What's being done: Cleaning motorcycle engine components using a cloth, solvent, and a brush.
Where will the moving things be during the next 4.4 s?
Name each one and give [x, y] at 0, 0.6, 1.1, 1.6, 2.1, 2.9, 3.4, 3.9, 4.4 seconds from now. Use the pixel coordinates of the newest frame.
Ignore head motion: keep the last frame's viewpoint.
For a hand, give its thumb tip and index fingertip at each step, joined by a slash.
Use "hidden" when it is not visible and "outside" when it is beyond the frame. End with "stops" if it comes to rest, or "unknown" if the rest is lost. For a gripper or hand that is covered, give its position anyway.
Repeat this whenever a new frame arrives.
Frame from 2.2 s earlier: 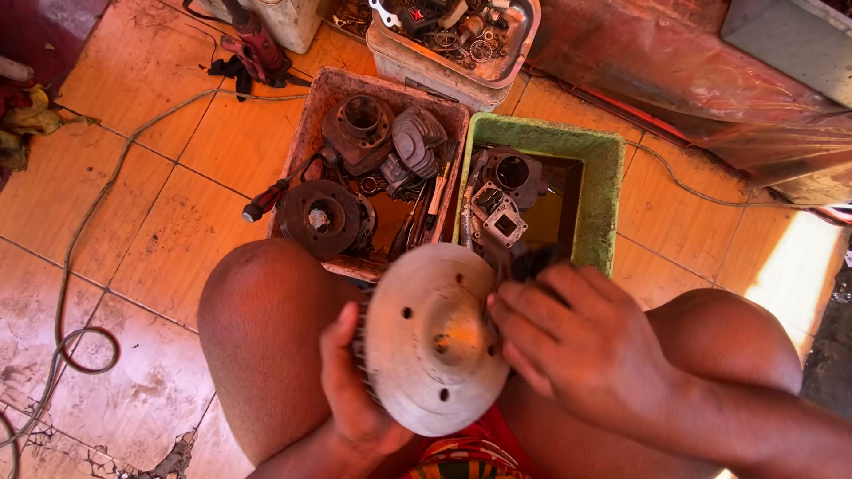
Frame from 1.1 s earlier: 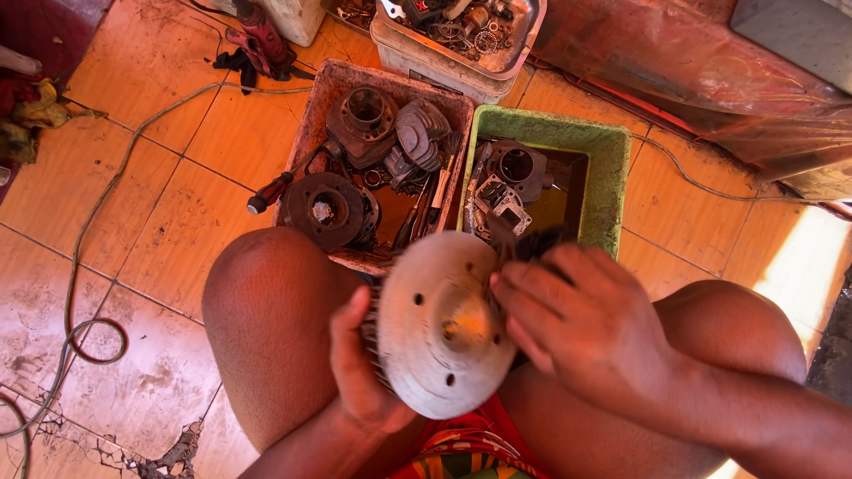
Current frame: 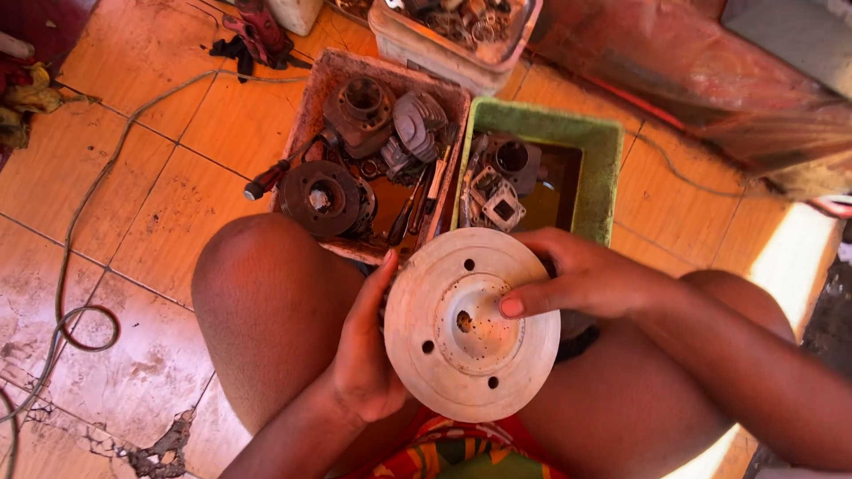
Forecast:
round aluminum cylinder head: [471, 325] [464, 283] [427, 291] [415, 286] [417, 280] [437, 289] [429, 282] stops
brown and black rag: [575, 333] [541, 361] [523, 268] [498, 224] [493, 267] [506, 248] [494, 249] [487, 261] [487, 263]
left hand: [394, 255]/[482, 265] [423, 305]/[441, 257] [388, 304]/[411, 267] [382, 314]/[400, 260] [381, 308]/[402, 254] [413, 325]/[413, 234] [402, 315]/[400, 238] [396, 321]/[391, 244] [397, 322]/[397, 248]
right hand: [505, 309]/[473, 283] [498, 297]/[499, 284] [516, 315]/[524, 245] [450, 287]/[450, 243] [497, 340]/[472, 300] [496, 293]/[501, 277] [488, 297]/[487, 284] [478, 313]/[475, 296] [477, 315]/[480, 300]

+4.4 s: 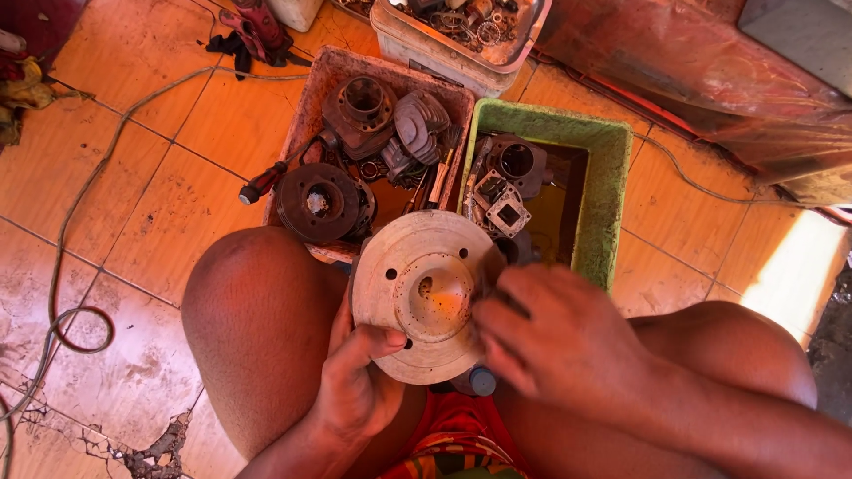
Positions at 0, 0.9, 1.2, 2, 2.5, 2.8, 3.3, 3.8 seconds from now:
round aluminum cylinder head: [429, 297] [420, 291] [451, 314] [414, 291] [427, 294] [453, 320] [459, 317] [461, 320]
brown and black rag: [493, 277] [494, 274] [507, 230] [483, 290] [487, 287] [500, 240] [504, 252] [499, 251]
left hand: [396, 341]/[396, 259] [383, 334]/[390, 263] [416, 355]/[418, 260] [376, 331]/[377, 258] [394, 331]/[396, 257] [423, 357]/[423, 261] [431, 351]/[428, 252] [432, 360]/[428, 257]
right hand: [482, 332]/[485, 317] [478, 349]/[489, 322] [493, 268]/[503, 254] [463, 343]/[497, 347] [485, 370]/[486, 338] [499, 302]/[507, 270] [504, 289]/[510, 264] [503, 302]/[511, 268]

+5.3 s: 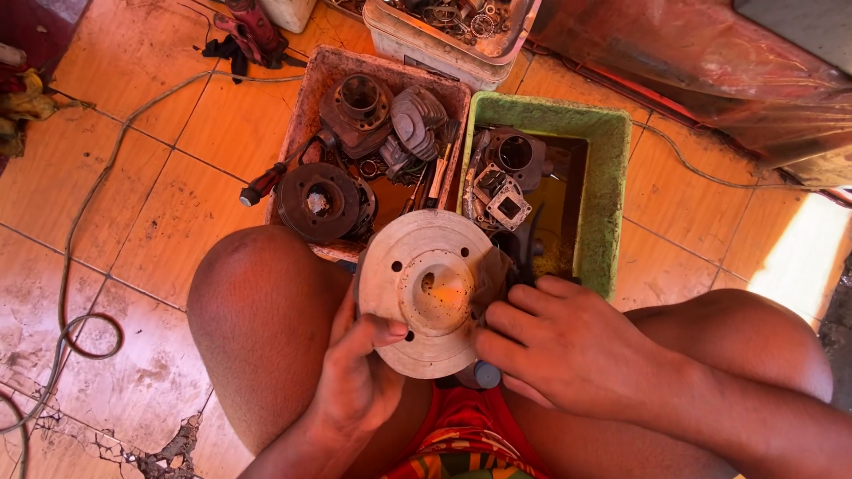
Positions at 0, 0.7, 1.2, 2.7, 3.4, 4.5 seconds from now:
round aluminum cylinder head: [433, 293] [472, 373] [478, 303] [442, 302] [432, 293] [441, 300]
brown and black rag: [503, 282] [614, 433] [554, 424] [501, 259] [517, 312] [521, 279]
left hand: [401, 329]/[402, 258] [370, 299]/[461, 304] [382, 393]/[414, 261] [413, 318]/[421, 265] [404, 314]/[372, 254] [418, 317]/[390, 258]
right hand: [497, 365]/[486, 338] [557, 386]/[519, 343] [551, 329]/[509, 297] [497, 287]/[500, 230] [492, 368]/[481, 318] [501, 305]/[501, 274]

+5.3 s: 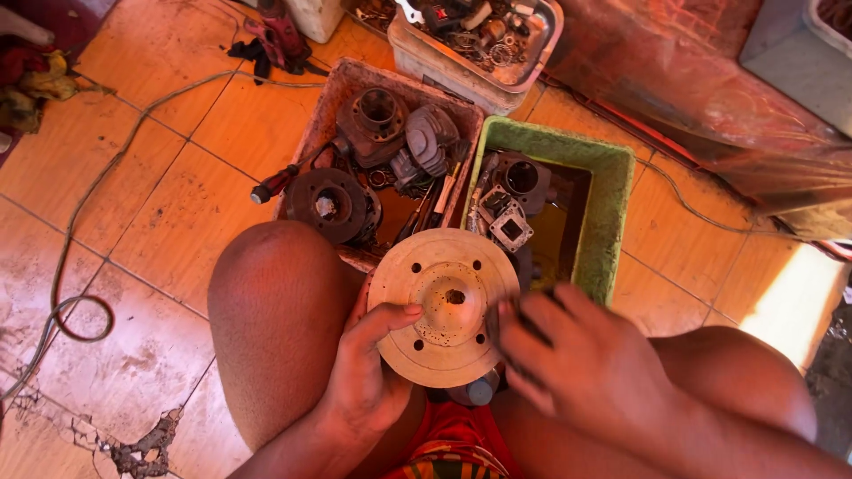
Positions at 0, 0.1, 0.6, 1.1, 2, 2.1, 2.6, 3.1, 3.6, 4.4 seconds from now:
round aluminum cylinder head: [445, 307] [442, 310] [441, 317] [433, 319] [456, 326] [446, 313] [462, 343] [463, 377] [444, 317] [428, 319]
brown and black rag: [522, 319] [536, 333] [537, 337] [530, 345] [569, 303] [544, 331] [586, 360] [564, 460] [550, 384] [551, 278]
left hand: [414, 313]/[407, 269] [415, 316]/[404, 271] [416, 325]/[402, 281] [403, 330]/[392, 272] [431, 338]/[418, 292] [421, 322]/[404, 275] [353, 295]/[442, 279] [338, 285]/[403, 308] [386, 342]/[423, 278] [383, 325]/[384, 251]
right hand: [509, 358]/[505, 315] [504, 379]/[499, 345] [510, 365]/[497, 346] [492, 392]/[488, 360] [512, 335]/[513, 314] [508, 388]/[500, 352] [585, 304]/[542, 262] [535, 393]/[503, 315] [497, 411]/[506, 302] [506, 335]/[491, 289]

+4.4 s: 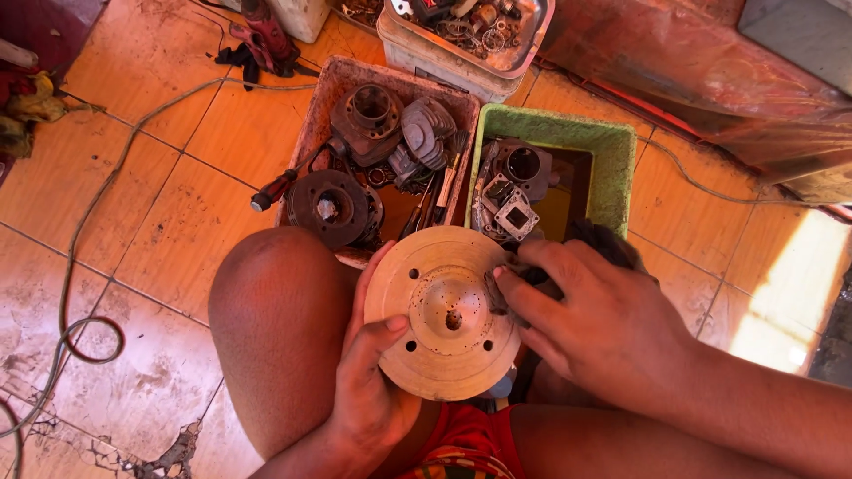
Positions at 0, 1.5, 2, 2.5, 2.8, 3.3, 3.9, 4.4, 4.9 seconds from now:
round aluminum cylinder head: [445, 313] [430, 334] [424, 332] [427, 337] [426, 329] [428, 331] [437, 326] [445, 314] [457, 316]
brown and black rag: [566, 259] [577, 279] [574, 282] [577, 282] [513, 340] [506, 351] [545, 262] [561, 239] [582, 222]
left hand: [400, 323]/[392, 247] [376, 347]/[379, 262] [368, 348]/[371, 260] [371, 359]/[376, 259] [373, 358]/[371, 257] [375, 356]/[373, 257] [384, 348]/[380, 252] [395, 339]/[387, 248] [406, 338]/[400, 245]
right hand: [524, 321]/[506, 276] [493, 332]/[499, 311] [506, 347]/[498, 319] [499, 335]/[501, 312] [480, 376]/[488, 361] [481, 385]/[483, 361] [497, 318]/[503, 288] [513, 305]/[514, 272] [517, 293]/[520, 257]

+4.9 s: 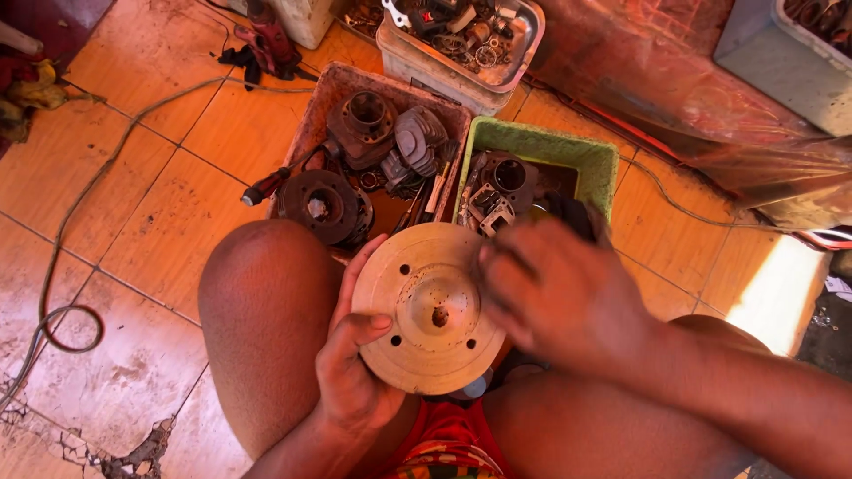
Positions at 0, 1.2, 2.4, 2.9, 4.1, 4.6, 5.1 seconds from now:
round aluminum cylinder head: [433, 309] [427, 294] [419, 366] [390, 314] [403, 312] [423, 311] [478, 206]
brown and black rag: [552, 226] [521, 321] [705, 398] [641, 442] [684, 381] [721, 381] [703, 374]
left hand: [381, 324]/[383, 241] [383, 314]/[373, 234] [322, 307]/[388, 300] [319, 307]/[360, 274] [339, 299]/[373, 271] [365, 296]/[391, 268] [439, 193]/[457, 162]
right hand: [491, 292]/[494, 256] [485, 389]/[485, 352] [725, 423]/[728, 363] outside/[596, 436] [687, 360]/[663, 317] [736, 331]/[692, 300] [723, 186]/[663, 179]

